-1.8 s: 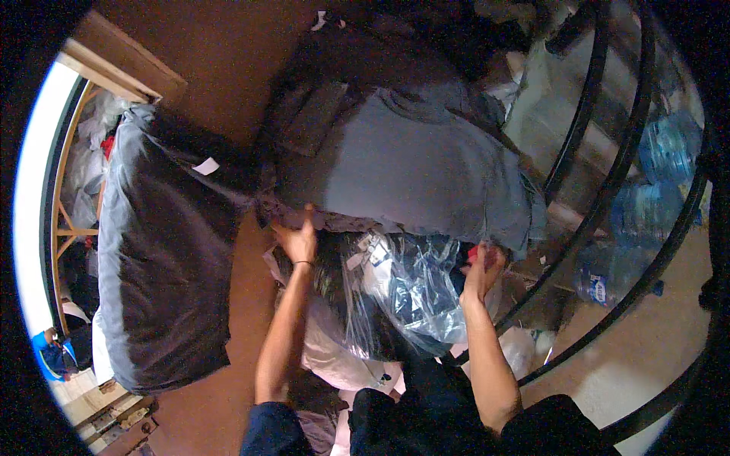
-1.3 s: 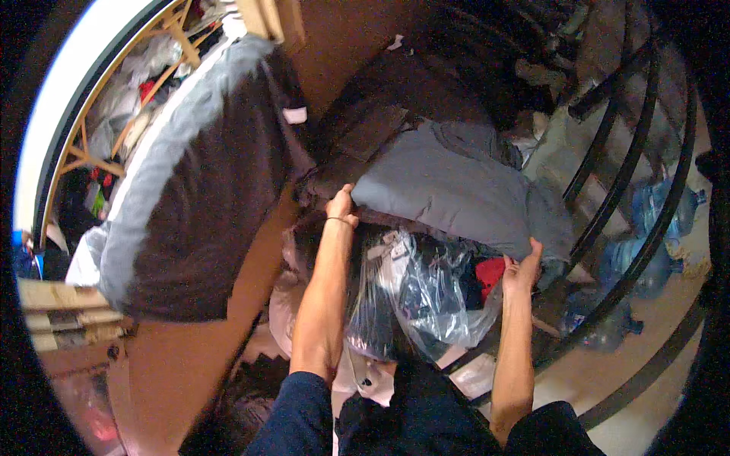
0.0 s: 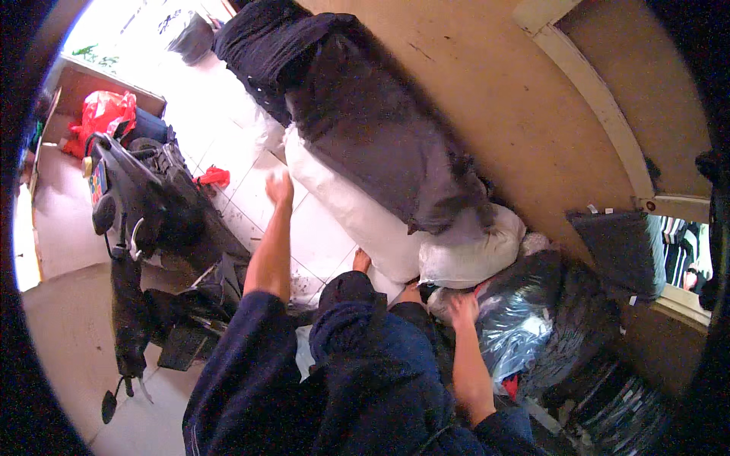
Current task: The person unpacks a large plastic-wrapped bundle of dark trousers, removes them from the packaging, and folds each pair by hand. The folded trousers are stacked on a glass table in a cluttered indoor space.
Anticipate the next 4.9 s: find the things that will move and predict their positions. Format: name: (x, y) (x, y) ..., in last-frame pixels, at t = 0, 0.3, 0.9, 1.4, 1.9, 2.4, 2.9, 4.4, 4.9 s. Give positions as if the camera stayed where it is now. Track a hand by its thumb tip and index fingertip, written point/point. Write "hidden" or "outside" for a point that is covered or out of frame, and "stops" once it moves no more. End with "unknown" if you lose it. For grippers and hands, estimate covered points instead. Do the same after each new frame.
left hand: (294, 170)/(286, 174) (316, 292)/(314, 290) (477, 251)/(473, 247) (569, 348)/(571, 346) (585, 329)/(591, 331) (592, 315)/(594, 321) (583, 316)/(584, 319) (594, 319)/(593, 325) (584, 321)/(584, 320)
right hand: (469, 290)/(467, 288) (483, 358)/(479, 357) (558, 359)/(558, 361) (570, 360)/(571, 362) (569, 365)/(575, 364) (563, 360)/(566, 358) (572, 358)/(570, 360) stops

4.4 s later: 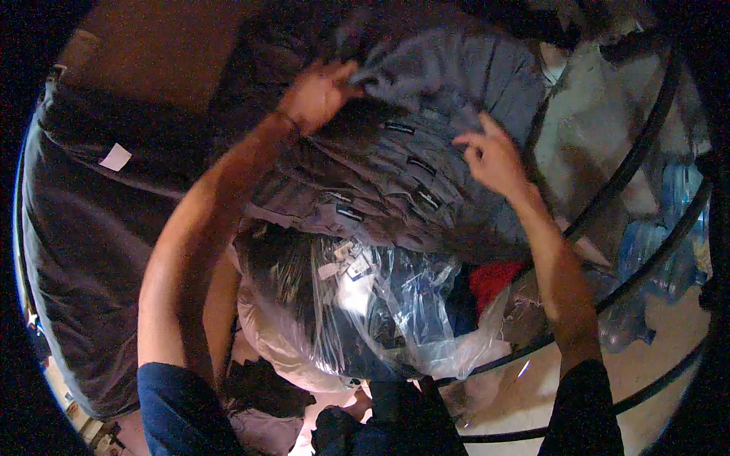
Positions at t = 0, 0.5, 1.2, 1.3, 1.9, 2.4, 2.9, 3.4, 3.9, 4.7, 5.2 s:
bunch of grey garments: (428, 74) (412, 77) (413, 72) (436, 44) (427, 78) (433, 116) (498, 61) (443, 118) (448, 111) (374, 232) (304, 428)
left hand: (342, 91)/(362, 81) (359, 116)/(360, 101) (348, 83)/(356, 67) (344, 64)/(360, 46) (361, 100)/(363, 82) (354, 149)/(377, 141) (372, 64)/(391, 48) (374, 144)/(374, 129) (381, 146)/(373, 115) (199, 342)/(175, 336) outside
right hand: (472, 146)/(464, 136) (458, 127)/(468, 121) (468, 99)/(473, 97) (499, 85)/(502, 80) (479, 123)/(487, 113) (495, 203)/(477, 189) (573, 145)/(568, 135) (483, 180)/(491, 173) (513, 164)/(518, 157) (531, 329)/(560, 270) unknown

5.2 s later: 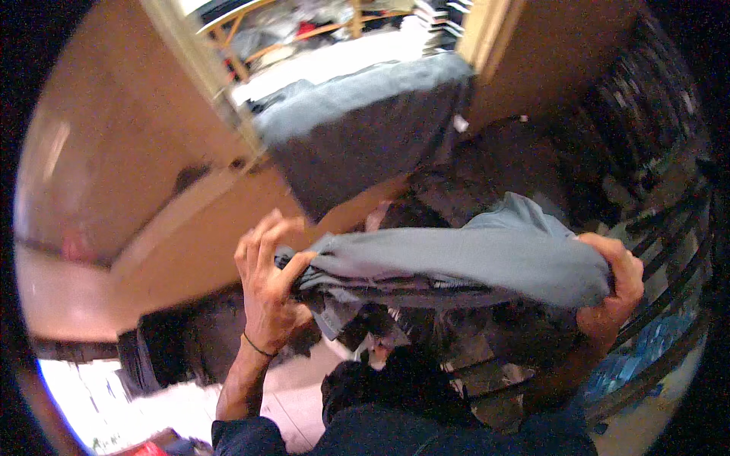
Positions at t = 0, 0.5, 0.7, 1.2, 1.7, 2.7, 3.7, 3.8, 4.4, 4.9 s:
bunch of grey garments: (445, 268) (321, 371) (314, 419) (281, 367) (281, 345) stops
bunch of grey garments: hidden hidden hidden hidden hidden (527, 193) (546, 183) (550, 184) (546, 207) (539, 207)
left hand: (322, 286)/(325, 244) (258, 432)/(239, 419) outside/(230, 455) (200, 386)/(191, 381) (349, 443)/(346, 438) (498, 194)/(501, 191) (513, 167)/(521, 165) (514, 172)/(523, 172) (525, 185)/(526, 180) (517, 198)/(519, 195)
right hand: (566, 281)/(574, 239) (374, 438)/(335, 422) (344, 455)/(317, 441) (278, 319)/(278, 310) (445, 379)/(444, 377) (531, 227)/(535, 223) (558, 223)/(562, 217) (566, 229)/(567, 225) (539, 241)/(544, 240) (544, 262)/(546, 255)

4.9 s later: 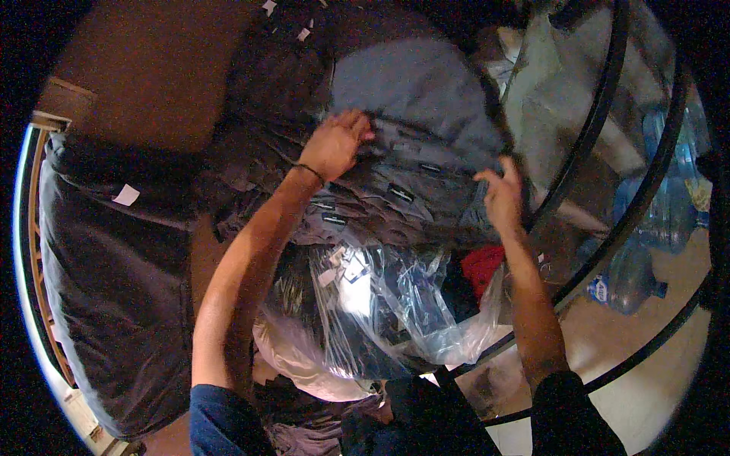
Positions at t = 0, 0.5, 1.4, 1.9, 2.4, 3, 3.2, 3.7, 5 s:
bunch of grey garments: (416, 114) (422, 117) (392, 154) (393, 131) outside outside outside outside (308, 453)
left hand: (364, 131)/(364, 121) (375, 157)/(370, 122) (328, 171)/(337, 151) (340, 159)/(340, 128) outside outside outside outside outside
right hand: (489, 180)/(484, 167) (482, 144)/(486, 137) (437, 214)/(444, 198) (488, 136)/(490, 129) outside outside outside outside/(277, 451) (315, 428)/(306, 426)

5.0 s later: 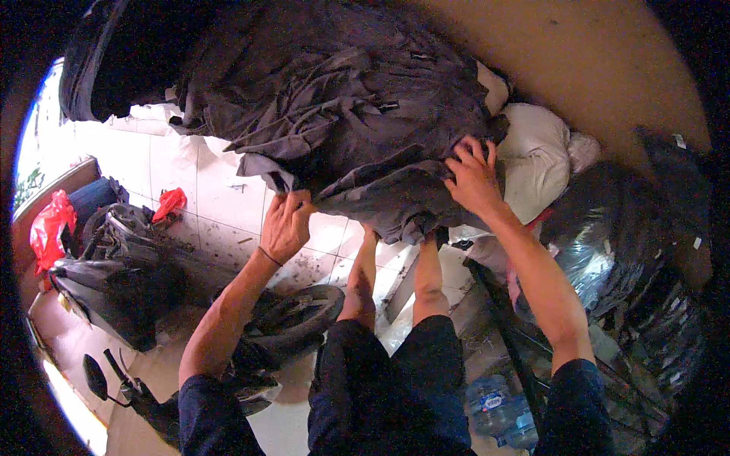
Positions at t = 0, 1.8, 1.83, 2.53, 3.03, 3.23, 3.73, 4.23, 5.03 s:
bunch of grey garments: (376, 165) (396, 158) (396, 158) (394, 158) (385, 222) (391, 177) (353, 179) (390, 171) (349, 219)
left hand: (303, 212)/(311, 204) (308, 151)/(316, 136) (312, 139)/(319, 124) (304, 119)/(317, 96) (284, 237)/(306, 220) (310, 156)/(330, 126) (262, 216)/(280, 197) (337, 139)/(353, 120) (268, 265)/(260, 251)
right hand: (448, 183)/(448, 166) (471, 168)/(479, 151) (463, 148)/(472, 133) (468, 130)/(473, 113) (481, 243)/(480, 224) (482, 172)/(485, 154) (387, 215)/(388, 168) (461, 217)/(464, 201) (408, 238)/(402, 219)

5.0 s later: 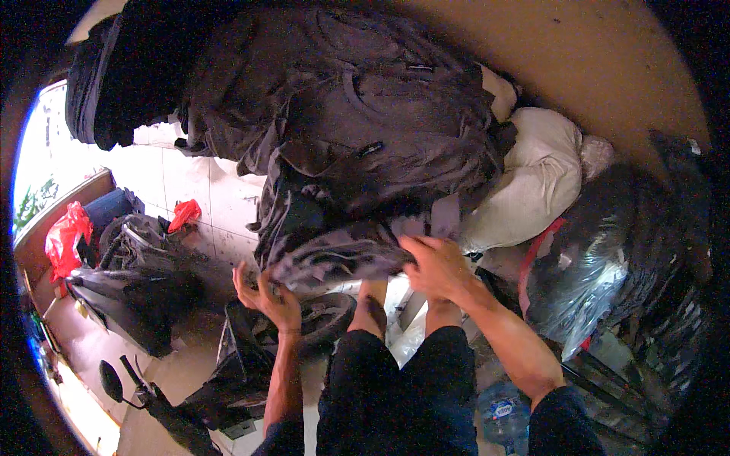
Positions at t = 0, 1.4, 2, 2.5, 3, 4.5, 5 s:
bunch of grey garments: (354, 239) (375, 163) (383, 205) (389, 204) (379, 196) (379, 235) (382, 167)
left hand: (277, 283)/(269, 270) (292, 146)/(302, 117) (307, 233)/(316, 213) (328, 215)/(330, 207) (319, 175)/(320, 166) (273, 242)/(276, 225) (303, 147)/(315, 122)
right hand: (412, 259)/(406, 239) (445, 182)/(449, 151) (458, 228)/(456, 209) (459, 198)/(447, 179) (467, 212)/(457, 179) (490, 263)/(501, 253) (467, 143)/(452, 109)

